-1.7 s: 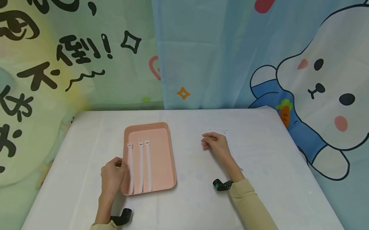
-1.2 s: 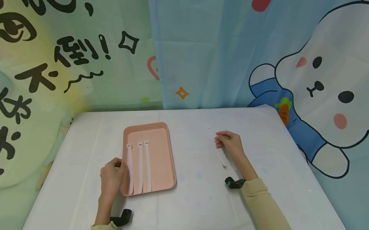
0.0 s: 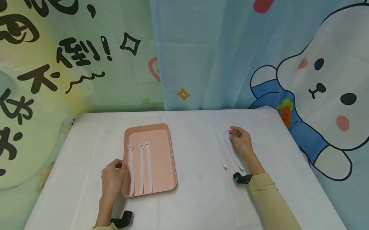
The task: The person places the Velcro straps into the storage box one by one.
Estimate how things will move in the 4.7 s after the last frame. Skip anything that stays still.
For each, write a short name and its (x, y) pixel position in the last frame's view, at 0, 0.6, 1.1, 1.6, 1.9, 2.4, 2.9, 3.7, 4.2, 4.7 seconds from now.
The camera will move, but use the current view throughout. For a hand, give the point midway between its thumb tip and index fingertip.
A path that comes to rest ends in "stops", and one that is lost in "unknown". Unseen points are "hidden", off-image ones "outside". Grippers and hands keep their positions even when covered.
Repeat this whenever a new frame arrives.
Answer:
white Velcro strap: (234, 151) (234, 151) (235, 152) (236, 151) (236, 151) (237, 150) (234, 148) (219, 149) (212, 148) (207, 149)
right hand: (237, 130) (235, 132) (238, 129) (239, 128) (239, 127) (239, 126) (237, 123) (227, 125) (219, 125) (214, 126)

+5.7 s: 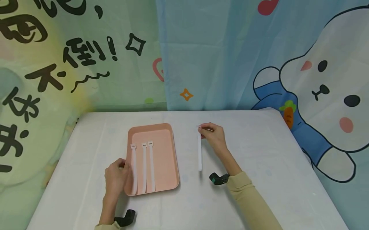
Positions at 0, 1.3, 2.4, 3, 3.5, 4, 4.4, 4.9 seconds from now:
white Velcro strap: (200, 149) (181, 154) (163, 159) (160, 163) stops
right hand: (206, 127) (188, 128) (172, 133) (166, 139) (167, 142) (167, 141) (168, 140) (177, 137)

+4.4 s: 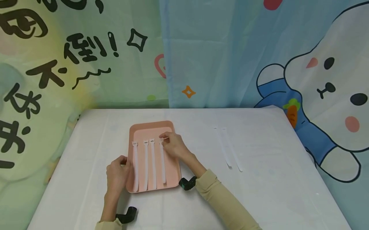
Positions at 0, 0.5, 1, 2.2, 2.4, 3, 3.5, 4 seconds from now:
right hand: (170, 138) (179, 135) (197, 134) (219, 134) (221, 134) (222, 133) (222, 129) (221, 129)

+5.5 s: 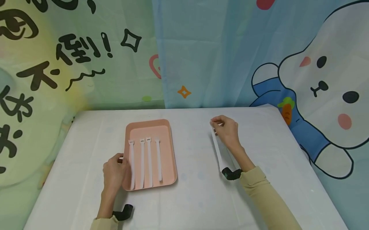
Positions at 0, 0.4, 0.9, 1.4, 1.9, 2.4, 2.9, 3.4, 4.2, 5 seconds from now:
white Velcro strap: (217, 149) (206, 150) (198, 149) (188, 148) (179, 148) (174, 147) (169, 150) (166, 155) (164, 157) (164, 158)
right hand: (217, 121) (212, 121) (205, 121) (196, 119) (188, 119) (183, 120) (176, 123) (173, 128) (171, 131) (172, 133)

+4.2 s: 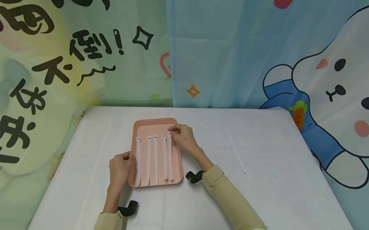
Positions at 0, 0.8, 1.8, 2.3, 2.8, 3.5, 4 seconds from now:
right hand: (178, 130) (179, 132) (202, 132) (220, 132) (235, 131) stops

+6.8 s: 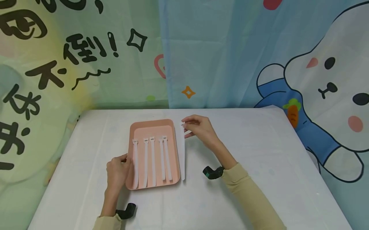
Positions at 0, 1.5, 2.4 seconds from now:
white Velcro strap: (183, 151) (173, 157) (172, 159)
right hand: (191, 123) (177, 132) (176, 136)

